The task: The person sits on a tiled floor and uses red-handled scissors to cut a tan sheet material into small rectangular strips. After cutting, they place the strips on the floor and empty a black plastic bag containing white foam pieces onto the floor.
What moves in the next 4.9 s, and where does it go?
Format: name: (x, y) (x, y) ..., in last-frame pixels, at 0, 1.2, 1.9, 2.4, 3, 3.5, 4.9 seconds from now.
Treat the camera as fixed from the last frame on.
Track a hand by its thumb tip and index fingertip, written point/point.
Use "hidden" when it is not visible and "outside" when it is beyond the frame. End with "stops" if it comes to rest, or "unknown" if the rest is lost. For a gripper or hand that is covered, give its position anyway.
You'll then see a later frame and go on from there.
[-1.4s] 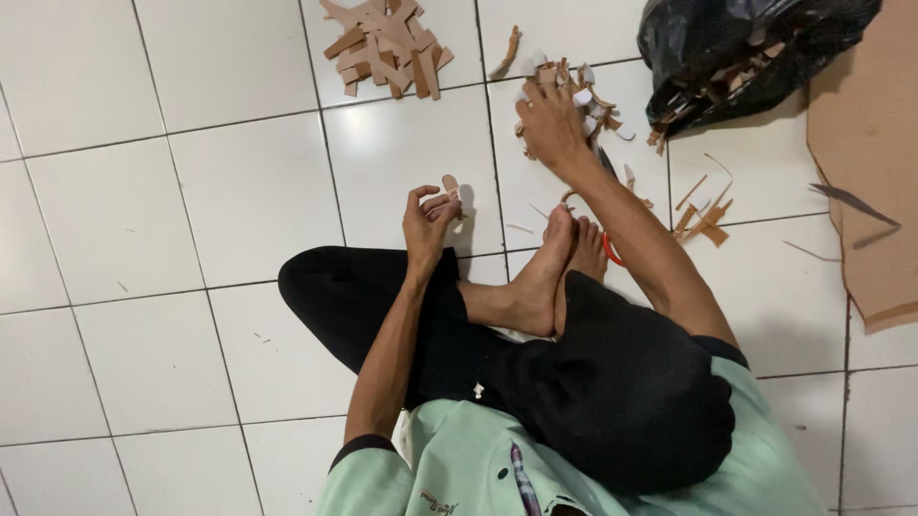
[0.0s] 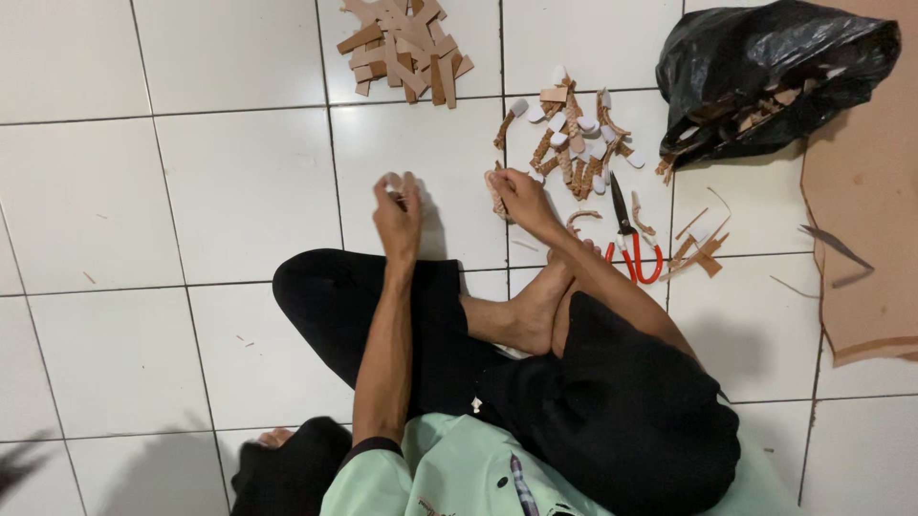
ridged cardboard finger piece with rounded tan tip: (394, 193) (343, 158) (343, 158) (343, 158) (343, 158) (343, 158) (385, 174)
cardboard finger piece with white tip: hidden (361, 167) (361, 167) (361, 167) (361, 167) (361, 167) (384, 193)
curved cardboard finger piece with white tip: hidden hidden hidden (481, 181) (388, 184) stops
brown cardboard finger piece with white tip: hidden hidden hidden (496, 187) (413, 188) stops
ridged cardboard finger piece: hidden hidden hidden hidden hidden (561, 143) (487, 207)
left hand: (415, 174)/(389, 165) (436, 201)/(432, 195) (430, 203)/(421, 185) (471, 239)/(466, 235) (475, 231)/(470, 227) (486, 230)/(478, 222) (400, 174)/(380, 157)
right hand: (486, 167)/(488, 181) (464, 188)/(476, 145) (528, 111)/(542, 103) (484, 150)/(483, 161) (548, 131)/(554, 110) (558, 141)/(549, 137) (474, 209)/(474, 206)

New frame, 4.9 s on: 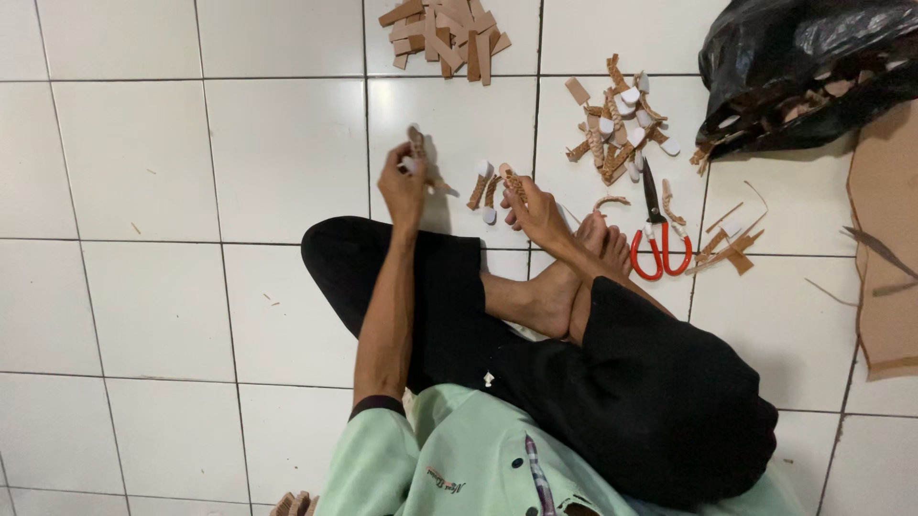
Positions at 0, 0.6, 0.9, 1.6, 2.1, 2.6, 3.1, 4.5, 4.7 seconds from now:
ridged cardboard finger piece with rounded tan tip: (416, 148) (391, 112) (383, 117) (359, 116) (359, 117) (506, 170) (521, 174) hidden hidden
cardboard finger piece with white tip: (413, 166) (374, 137) (378, 138) hidden hidden hidden hidden hidden hidden
ridged cardboard finger piece: (514, 186) (532, 166) hidden hidden hidden hidden hidden hidden hidden
short cardboard finger piece with white tip: hidden hidden hidden hidden hidden hidden (473, 176) (415, 165) (398, 146)
cardboard finger piece with rounded tip: hidden hidden hidden hidden hidden hidden (462, 169) (393, 142) (405, 143)
left hand: (431, 147)/(413, 130) (434, 137)/(423, 103) (407, 147)/(384, 124) (477, 180)/(479, 161) (441, 147)/(423, 123) (502, 178)/(486, 155) (476, 167)/(472, 152) (418, 159)/(394, 138) (403, 141)/(392, 141)
right hand: (501, 186)/(501, 185) (522, 160)/(517, 165) (482, 138)/(494, 117) (637, 121)/(634, 118) (586, 157)/(601, 134) (516, 204)/(499, 167) (513, 176)/(522, 168) (502, 206)/(505, 188) (506, 201)/(510, 183)

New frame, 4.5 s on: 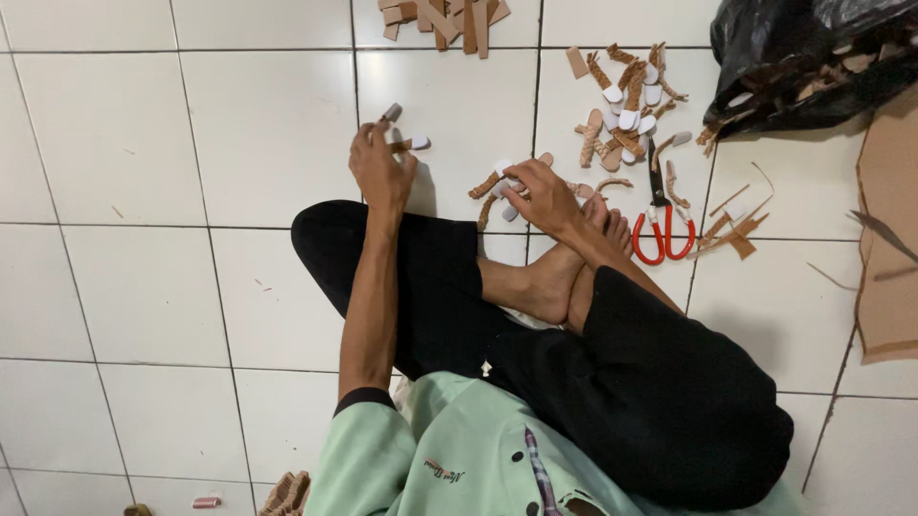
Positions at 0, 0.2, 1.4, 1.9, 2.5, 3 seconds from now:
short cardboard finger piece with white tip: (409, 145) (390, 125) (274, 100) (274, 100) (274, 100) hidden
cardboard finger piece with rounded tip: (384, 120) (397, 122) (290, 99) (290, 99) (290, 99) hidden
cardboard finger piece with rounded tip: hidden hidden (508, 164) (454, 159) (520, 171) (325, 95)
cardboard finger piece with rounded tip: hidden hidden (560, 172) (743, 167) (545, 169) hidden
left hand: (411, 139)/(386, 117) (395, 119)/(384, 119) (518, 176)/(511, 156) (461, 159)/(450, 139) (539, 178)/(539, 154) (347, 85)/(300, 62)
right hand: (500, 189)/(503, 170) (504, 184)/(508, 165) (563, 181)/(573, 145) (727, 167)/(737, 129) (543, 172)/(546, 153) (541, 177)/(564, 182)

